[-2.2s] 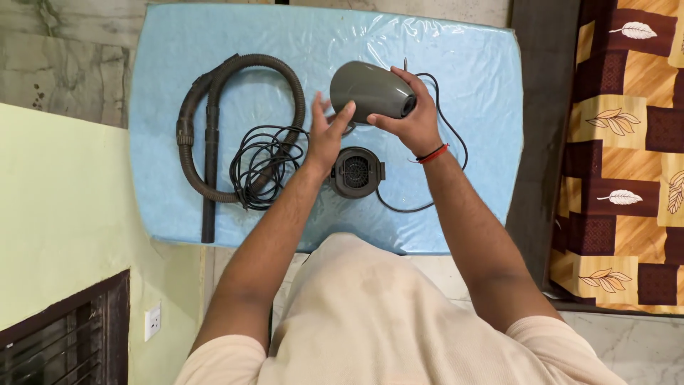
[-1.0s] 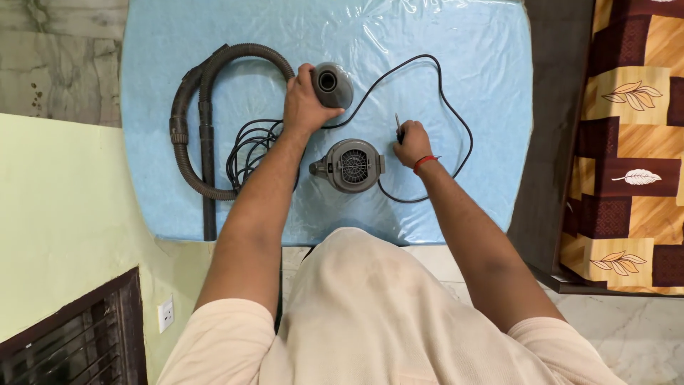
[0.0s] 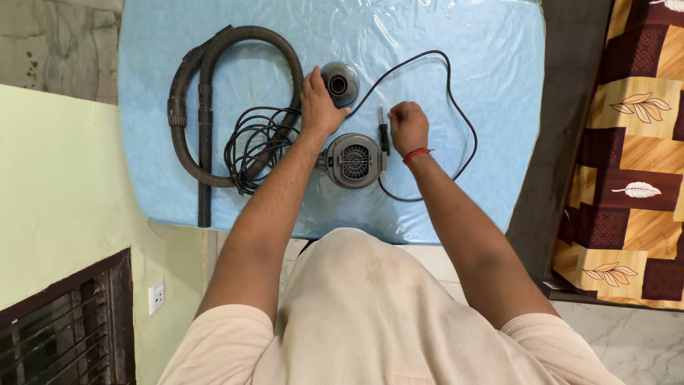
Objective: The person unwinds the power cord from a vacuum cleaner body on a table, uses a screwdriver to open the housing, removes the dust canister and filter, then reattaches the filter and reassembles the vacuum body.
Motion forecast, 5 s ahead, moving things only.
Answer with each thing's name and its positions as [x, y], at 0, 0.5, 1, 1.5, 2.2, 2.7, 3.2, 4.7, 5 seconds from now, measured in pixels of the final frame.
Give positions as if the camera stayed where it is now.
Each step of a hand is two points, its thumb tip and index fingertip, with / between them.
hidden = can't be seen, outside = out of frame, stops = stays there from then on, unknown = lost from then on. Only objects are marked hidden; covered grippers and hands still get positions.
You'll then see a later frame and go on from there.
grey vacuum cleaner body: [353, 160] [353, 160] [353, 160] [353, 160] [358, 169] [354, 161] [365, 157] [328, 137] [334, 135]
left hand: [349, 109]/[314, 66] [349, 93]/[323, 59] [345, 87]/[321, 54] [329, 86]/[312, 67] [335, 148]/[317, 116] [327, 143]/[309, 112] [313, 133]/[298, 104] [326, 120]/[319, 92] [337, 120]/[329, 97]
right hand: [390, 108]/[392, 106] [479, 304]/[480, 292] [646, 368]/[631, 353] [386, 117]/[386, 120] [363, 140]/[363, 112] [363, 135]/[369, 117] [352, 140]/[358, 111] [379, 115]/[365, 88] [391, 114]/[375, 86]

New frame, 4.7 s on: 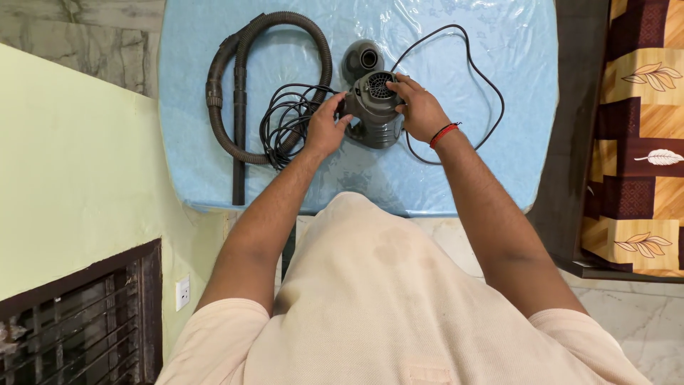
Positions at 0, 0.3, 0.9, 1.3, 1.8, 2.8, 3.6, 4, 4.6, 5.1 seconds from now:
grey vacuum cleaner body: [375, 110] [380, 109] [381, 114] [374, 120] [359, 110] [350, 127] [365, 123] [376, 115] [385, 114] [386, 113]
black-handled screwdriver: [397, 100] [397, 100] [397, 100] [397, 100] [405, 104] [427, 79] stops
round grey vented filter cover: hidden hidden hidden hidden hidden [371, 136] [371, 123] [383, 109] [390, 106] [389, 107]
left hand: [351, 117]/[344, 92] [361, 117]/[353, 96] [363, 131]/[352, 119] [349, 135]/[344, 121] [340, 124]/[333, 114] [317, 116]/[328, 124] [327, 102]/[341, 112] [346, 100]/[337, 101] [387, 152]/[361, 91] [392, 142]/[372, 89]
right hand: [403, 110]/[389, 85] [414, 109]/[399, 82] [414, 123]/[407, 89] [424, 105]/[420, 127] [409, 126]/[392, 109] [381, 139]/[394, 125] [376, 154]/[377, 88] [380, 144]/[389, 77] [379, 125]/[412, 90] [372, 117]/[412, 92]

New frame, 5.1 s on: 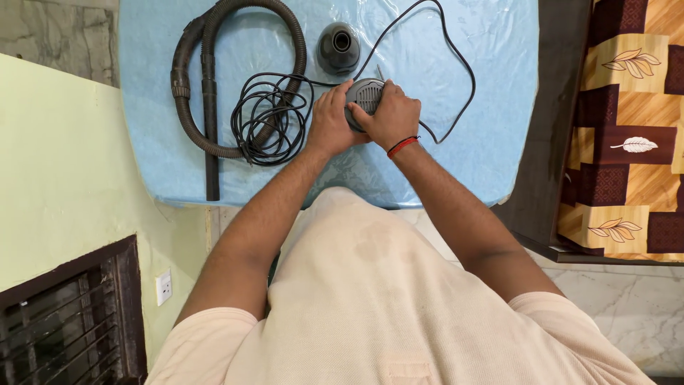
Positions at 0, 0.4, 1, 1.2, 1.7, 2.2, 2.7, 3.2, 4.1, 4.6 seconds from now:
round grey vented filter cover: [368, 97] [365, 97] [363, 92] [361, 95] [387, 103] [416, 88] [424, 100] stops
dusty grey filter pad: hidden hidden hidden hidden [364, 104] [364, 104] [364, 104] [369, 102] [432, 101] [417, 103]
left hand: [371, 134]/[349, 80] [370, 136]/[349, 81] [360, 115]/[347, 81] [368, 136]/[346, 81] [372, 139]/[346, 78] [371, 136]/[343, 76] [358, 112]/[355, 91] [360, 108]/[354, 101] [361, 118]/[347, 80] [354, 117]/[341, 78]
right hand: [350, 108]/[390, 82] [353, 108]/[388, 90] [355, 105]/[384, 79] [363, 100]/[384, 77] [401, 99]/[389, 84] [431, 85]/[429, 74] [422, 100]/[433, 81] [422, 89]/[429, 75] [440, 94]/[434, 93] [428, 92]/[419, 86]

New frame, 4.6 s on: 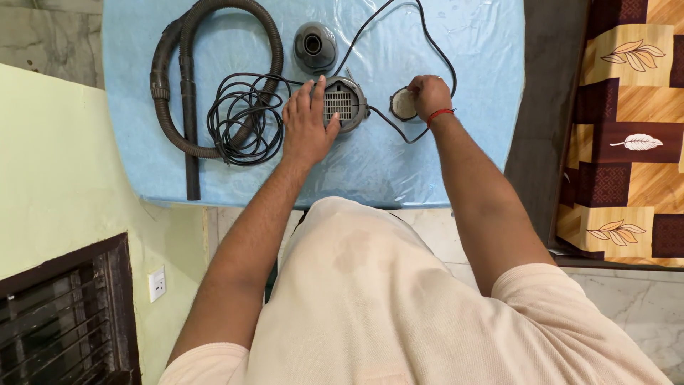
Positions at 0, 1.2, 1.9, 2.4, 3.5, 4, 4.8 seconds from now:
dusty grey filter pad: [405, 103] [402, 102] [401, 101] [401, 100] [411, 95] [414, 96] [419, 97]
left hand: [337, 118]/[321, 79] [333, 116]/[318, 75] [333, 114]/[318, 74] [332, 114]/[318, 74] [334, 112]/[319, 72] [350, 135]/[318, 71] [343, 139]/[307, 81]
right hand: [415, 91]/[406, 85] [398, 107]/[403, 84] [399, 105]/[402, 86] [398, 106]/[404, 83] [401, 93]/[402, 77] [376, 80]/[370, 73] [359, 126]/[354, 95]

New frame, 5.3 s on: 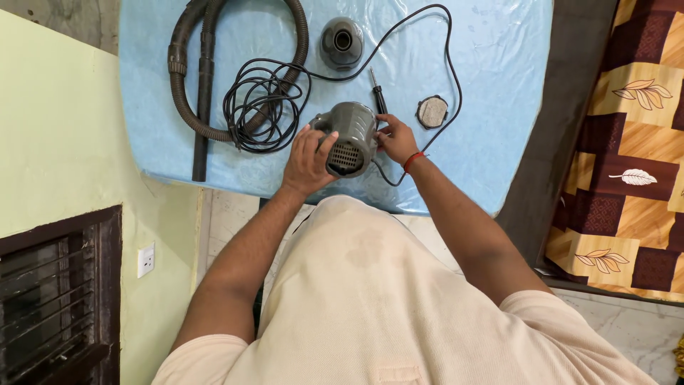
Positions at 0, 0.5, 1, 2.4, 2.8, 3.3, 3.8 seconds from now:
grey vacuum cleaner body: [347, 138] [357, 144] [364, 131] [360, 129] [356, 129] [361, 128] [366, 130]
left hand: [345, 168]/[334, 133] [344, 171]/[367, 159] [347, 163]/[384, 167] [342, 134]/[336, 128] [335, 131]/[328, 117] [339, 129]/[328, 114] [348, 140]/[335, 117]
right hand: [371, 129]/[371, 110] [370, 134]/[357, 140] [379, 141]/[376, 109] [369, 144]/[382, 130] [353, 156]/[376, 143] [364, 155]/[381, 137] [366, 137]/[406, 112]

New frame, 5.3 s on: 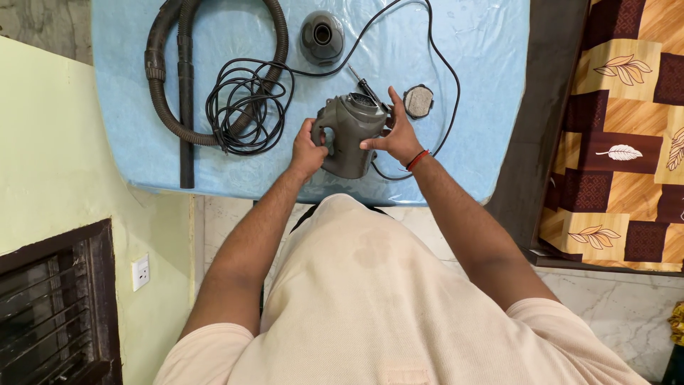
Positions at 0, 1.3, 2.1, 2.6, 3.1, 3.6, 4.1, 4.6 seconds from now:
grey vacuum cleaner body: [349, 135] [339, 119] stops
coiled black power cord: [248, 107] [248, 107] [256, 104] [257, 91] [265, 48] [281, 17] [329, 35] [351, 47]
left hand: [326, 151]/[324, 128] [319, 132]/[311, 119] [249, 133]/[199, 105] [238, 104]/[231, 97] [248, 45]/[236, 37] [236, 19]/[226, 9] [313, 19]/[307, 15] [346, 24]/[354, 24]
right hand: [359, 147]/[389, 83] [354, 131]/[368, 103] [370, 112]/[377, 100] [370, 107]/[375, 94] [354, 54]/[360, 15] outside [428, 1]/[427, 5] [349, 68]/[364, 36]

